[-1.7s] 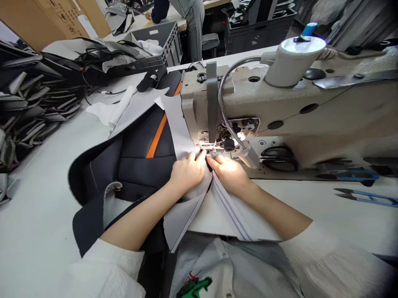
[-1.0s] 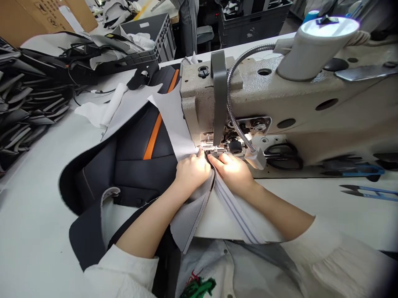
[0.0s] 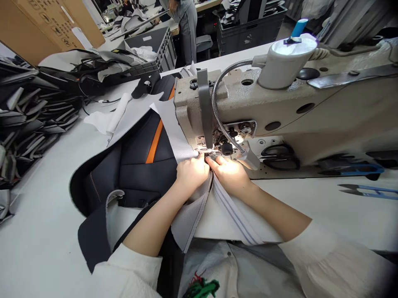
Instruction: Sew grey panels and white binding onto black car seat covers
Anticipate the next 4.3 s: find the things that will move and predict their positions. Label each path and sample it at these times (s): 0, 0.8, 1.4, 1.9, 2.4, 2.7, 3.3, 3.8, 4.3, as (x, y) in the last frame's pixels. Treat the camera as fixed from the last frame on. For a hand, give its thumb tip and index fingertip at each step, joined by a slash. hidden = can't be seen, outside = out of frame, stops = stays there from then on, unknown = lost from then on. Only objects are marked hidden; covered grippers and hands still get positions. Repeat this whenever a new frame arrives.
black seat cover with orange stripe: (141, 161) (139, 162) (138, 162) (140, 162) (139, 161) (141, 158) (141, 156) (144, 159) (160, 164)
white binding strip: (233, 210) (234, 212) (235, 216) (242, 225) (232, 210) (232, 209) (232, 210) (224, 213) (221, 213)
left hand: (203, 163)/(202, 155) (195, 192)/(199, 186) (192, 182)/(191, 185) (202, 194)/(202, 189) (205, 191)/(207, 176) (206, 180)/(208, 167) (193, 192)/(198, 186) (205, 186)/(205, 173) (205, 201)/(206, 179)
right hand: (216, 166)/(209, 158) (215, 172)/(222, 181) (209, 178)/(201, 168) (206, 180)/(197, 176) (212, 169)/(205, 164) (211, 167)/(206, 163) (213, 169)/(206, 165) (210, 173)/(204, 169) (216, 170)/(211, 170)

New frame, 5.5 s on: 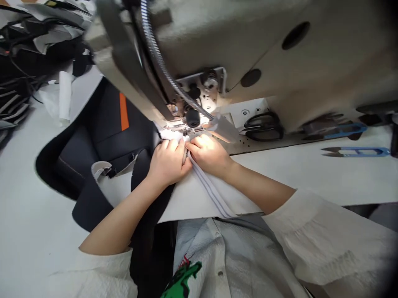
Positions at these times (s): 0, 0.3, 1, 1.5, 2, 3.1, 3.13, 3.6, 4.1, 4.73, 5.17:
black seat cover with orange stripe: (113, 137) (120, 140) (106, 134) (105, 124) (105, 123) (92, 141) (91, 144) (87, 140) (84, 143) (101, 152) (68, 222)
white binding strip: (210, 189) (204, 191) (212, 187) (215, 184) (216, 182) (202, 202) (199, 204) (209, 191) (201, 189) (185, 209) hidden
black scissors: (260, 127) (260, 127) (260, 127) (260, 127) (260, 127) (238, 153) (237, 154) (227, 162) (202, 172) (242, 156) (274, 143)
left hand: (187, 156)/(183, 139) (174, 177)/(183, 152) (176, 165)/(182, 156) (178, 147)/(182, 140) (175, 147)/(182, 141) (164, 179)/(168, 180) (164, 181)/(170, 179) (172, 155)/(173, 160) (168, 158)/(169, 163) (94, 148)/(79, 146) (95, 213)/(94, 202)
right hand: (191, 149)/(187, 147) (195, 146)/(191, 146) (192, 151)/(187, 150) (194, 148)/(186, 142) (202, 148)/(192, 149) (245, 159)/(238, 147) (243, 160)/(235, 147) (230, 168)/(216, 154) (198, 171)/(191, 163) (256, 166)/(240, 157) (139, 181)/(147, 185)

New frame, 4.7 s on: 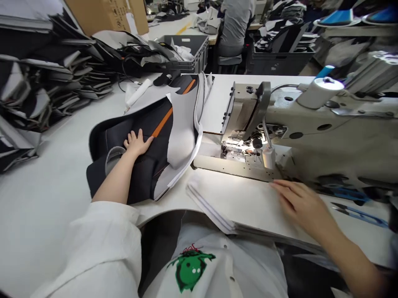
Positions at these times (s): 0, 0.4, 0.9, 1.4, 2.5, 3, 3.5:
black seat cover with orange stripe: (152, 141) (134, 180) (158, 171) (143, 164) (150, 165) (149, 165) (150, 160)
black scissors: (267, 184) (294, 184) stops
left hand: (152, 137)/(140, 131) (146, 182)/(142, 175) (222, 195)/(224, 171) (173, 168)/(173, 166) (207, 216)/(201, 220) (212, 217)/(204, 220) (190, 169)/(184, 176)
right hand: (280, 193)/(267, 184) (194, 171)/(192, 177) (220, 154)/(215, 158) (189, 153)/(184, 155) (204, 147)/(204, 147) (198, 161)/(204, 145) (192, 156)/(192, 156)

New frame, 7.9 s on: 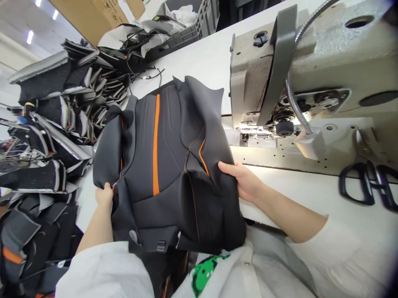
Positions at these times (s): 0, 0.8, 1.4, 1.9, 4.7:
black seat cover with orange stripe: (169, 170) (162, 173) (164, 168) (163, 168) (28, 177)
left hand: (112, 182)/(111, 185) (195, 177)/(194, 182) (193, 176)/(190, 183) (192, 176)/(189, 183) outside
right hand: (217, 165)/(210, 162) (204, 154)/(209, 153) (212, 152)/(209, 152) (212, 150)/(210, 154) (207, 199)/(198, 191)

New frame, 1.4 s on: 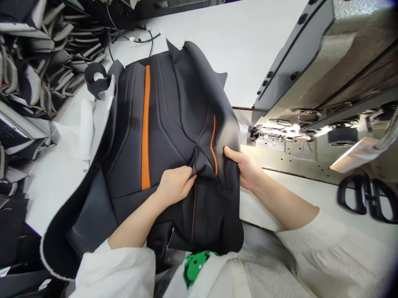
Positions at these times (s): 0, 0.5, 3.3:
black seat cover with orange stripe: (159, 161) (158, 162) outside
right hand: (221, 149)/(216, 148) (222, 147)/(218, 151) (209, 200)/(197, 191)

